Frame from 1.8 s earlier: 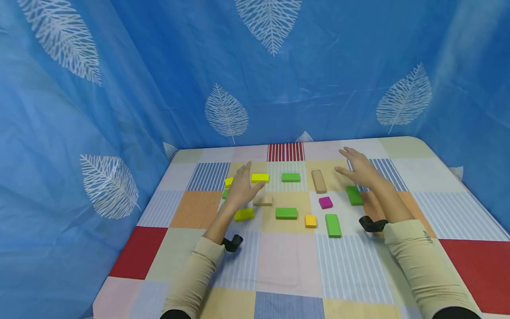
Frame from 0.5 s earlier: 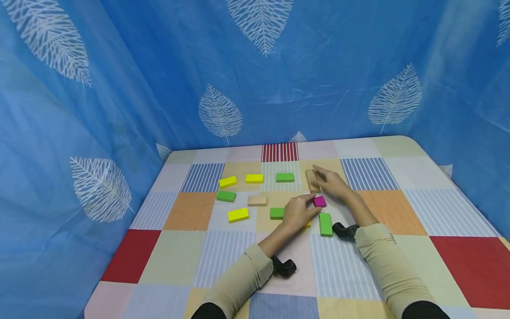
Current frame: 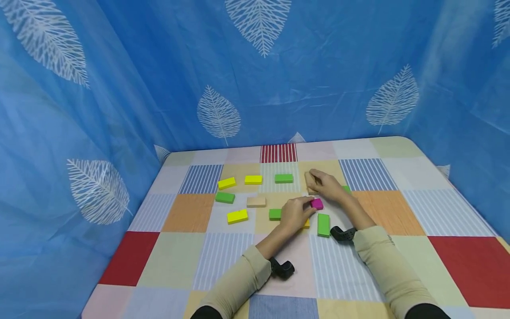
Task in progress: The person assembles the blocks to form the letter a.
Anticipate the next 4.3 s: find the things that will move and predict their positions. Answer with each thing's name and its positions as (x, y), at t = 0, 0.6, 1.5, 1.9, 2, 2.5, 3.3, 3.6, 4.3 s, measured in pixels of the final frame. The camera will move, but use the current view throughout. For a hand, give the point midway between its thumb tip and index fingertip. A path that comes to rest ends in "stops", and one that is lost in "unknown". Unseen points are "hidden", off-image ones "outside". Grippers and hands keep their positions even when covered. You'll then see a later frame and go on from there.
left hand: (317, 204) (311, 206) (311, 204) (311, 204) (311, 204) (312, 204) (312, 204) (312, 204) (290, 213)
right hand: (312, 177) (313, 184) stops

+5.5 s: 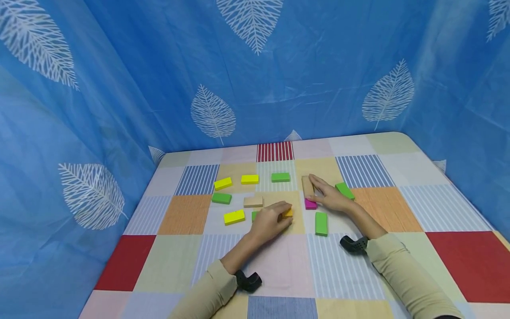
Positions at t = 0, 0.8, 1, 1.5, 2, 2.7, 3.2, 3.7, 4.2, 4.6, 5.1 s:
orange square block: (288, 213) (286, 211) (286, 211) (283, 208) (280, 205) stops
left hand: (295, 212) (323, 226) (318, 226) (311, 222) stops

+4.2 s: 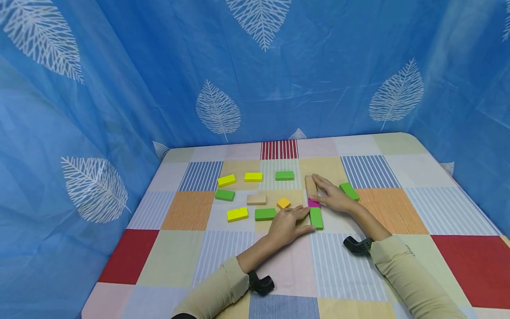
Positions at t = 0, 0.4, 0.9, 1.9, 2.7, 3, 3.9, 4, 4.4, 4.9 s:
green rectangular block: (284, 175) (284, 175) (284, 175) (284, 175) (284, 175) (285, 176) (296, 176) stops
left hand: (315, 219) (315, 219) (316, 219) (315, 218) (283, 163) (284, 170) (294, 176) (294, 176) (295, 176) (273, 171)

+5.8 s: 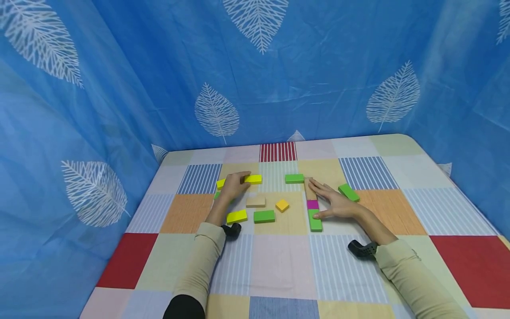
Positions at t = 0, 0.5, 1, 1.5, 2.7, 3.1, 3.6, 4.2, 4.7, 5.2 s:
orange square block: (282, 206) (282, 206) (282, 206) (282, 206) (282, 206) (282, 205) (288, 212) (304, 245) stops
yellow rectangular block: (253, 179) (267, 177) (276, 180) stops
left hand: (252, 178) (264, 176) (273, 179) (274, 179) (280, 186) (288, 204) (294, 212) (310, 248) (284, 209) (260, 197)

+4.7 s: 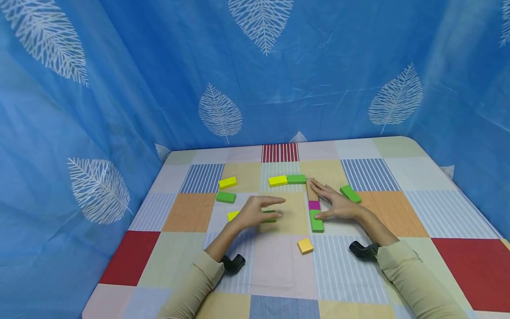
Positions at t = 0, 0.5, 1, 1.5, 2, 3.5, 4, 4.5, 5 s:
short plain wooden block: (260, 202) (260, 202) (258, 202) (281, 200) (298, 205) stops
green rectangular block: (269, 219) (269, 219) (269, 219) (269, 219) (269, 219) (269, 219) (268, 217) (268, 215) (278, 207)
left hand: (285, 209) (262, 197) (260, 200) (283, 198) (302, 205) (291, 201) (273, 214) (272, 216) (282, 207)

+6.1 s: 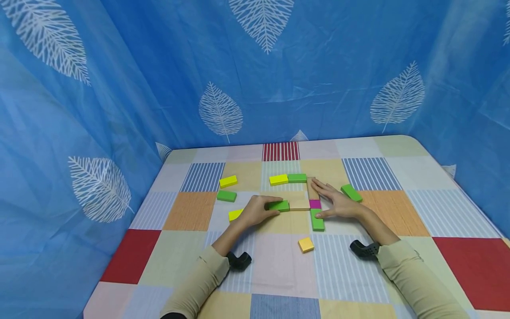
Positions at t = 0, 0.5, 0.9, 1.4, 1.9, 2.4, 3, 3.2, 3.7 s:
green rectangular block: (227, 196) (227, 196) (227, 196) (227, 196) (227, 196) (227, 195) (239, 197) (244, 198) (248, 200)
left hand: (284, 207) (284, 206) (284, 207) (273, 198) (241, 191) (230, 195) (237, 198) (241, 201) (243, 202)

